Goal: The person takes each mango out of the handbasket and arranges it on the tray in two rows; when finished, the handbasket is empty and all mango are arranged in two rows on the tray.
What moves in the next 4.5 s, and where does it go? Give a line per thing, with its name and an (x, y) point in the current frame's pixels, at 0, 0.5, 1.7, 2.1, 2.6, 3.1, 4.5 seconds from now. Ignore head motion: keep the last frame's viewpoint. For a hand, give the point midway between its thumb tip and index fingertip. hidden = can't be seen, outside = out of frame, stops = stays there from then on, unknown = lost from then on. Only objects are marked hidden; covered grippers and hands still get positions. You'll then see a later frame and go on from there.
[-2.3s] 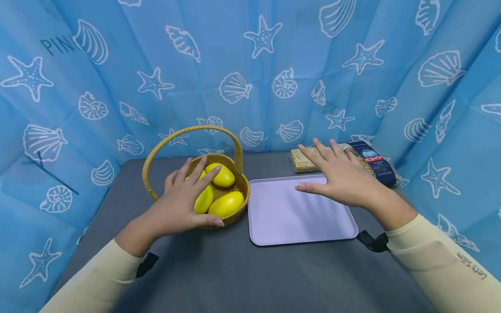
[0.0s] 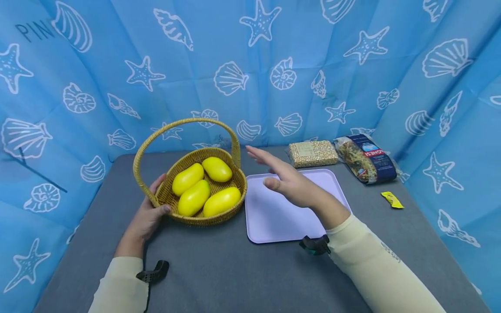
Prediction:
yellow mango: (222, 202) (222, 202) (212, 202) (216, 189) (245, 181) (272, 172) (278, 184)
right hand: (259, 160) (237, 157) (214, 201) (217, 188) (247, 180) (275, 168) (283, 180)

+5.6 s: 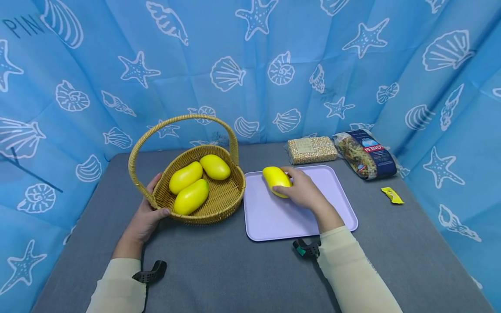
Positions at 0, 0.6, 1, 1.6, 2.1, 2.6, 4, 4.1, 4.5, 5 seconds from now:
right hand: (283, 178) (283, 176) (285, 170) (292, 152) (279, 155) (252, 163) (191, 192) (192, 196) (190, 202) (191, 197)

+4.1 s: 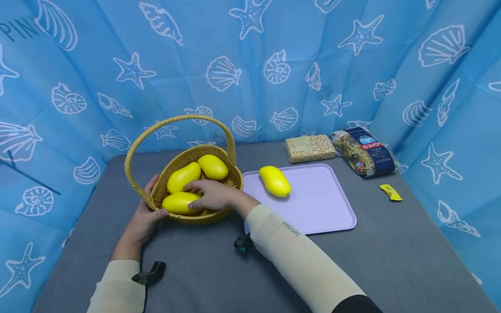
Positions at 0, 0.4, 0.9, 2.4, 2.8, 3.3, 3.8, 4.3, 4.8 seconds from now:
yellow mango: (182, 203) (181, 204) (182, 200) (245, 185) (270, 175) (299, 161) (306, 169) (305, 175) (305, 175)
right hand: (189, 196) (188, 202) (189, 197) (255, 187) (280, 177) (309, 162) (315, 168) (314, 174) (313, 174)

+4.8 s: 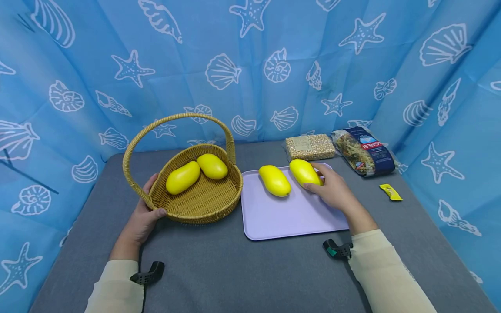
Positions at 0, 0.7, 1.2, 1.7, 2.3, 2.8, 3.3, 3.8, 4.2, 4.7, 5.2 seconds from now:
right hand: (312, 173) (313, 173) (314, 172) (320, 162) (327, 149) (314, 153) (271, 165) (230, 174) (214, 168) (203, 166) (202, 169)

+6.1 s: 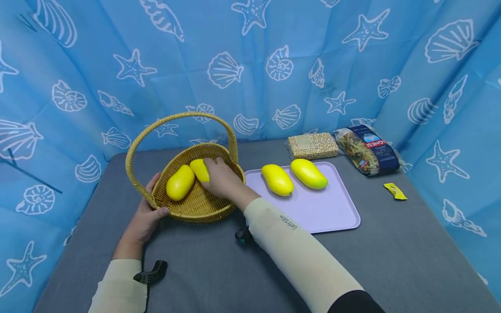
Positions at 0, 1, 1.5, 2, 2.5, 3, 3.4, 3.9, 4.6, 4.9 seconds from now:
yellow mango: (203, 171) (216, 180) (247, 196) (279, 209) (287, 214) stops
right hand: (207, 170) (222, 180) (253, 198) (283, 210) (290, 213) (292, 213) (293, 213) (292, 214) (298, 207) (304, 197)

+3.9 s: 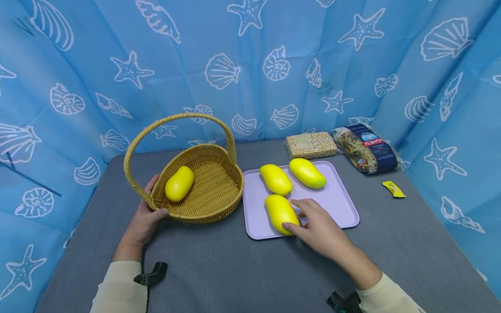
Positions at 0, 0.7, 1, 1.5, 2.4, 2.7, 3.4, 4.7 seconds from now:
right hand: (291, 213) (296, 206) (302, 196) (315, 177) (279, 158) (253, 156) (200, 167) (174, 189)

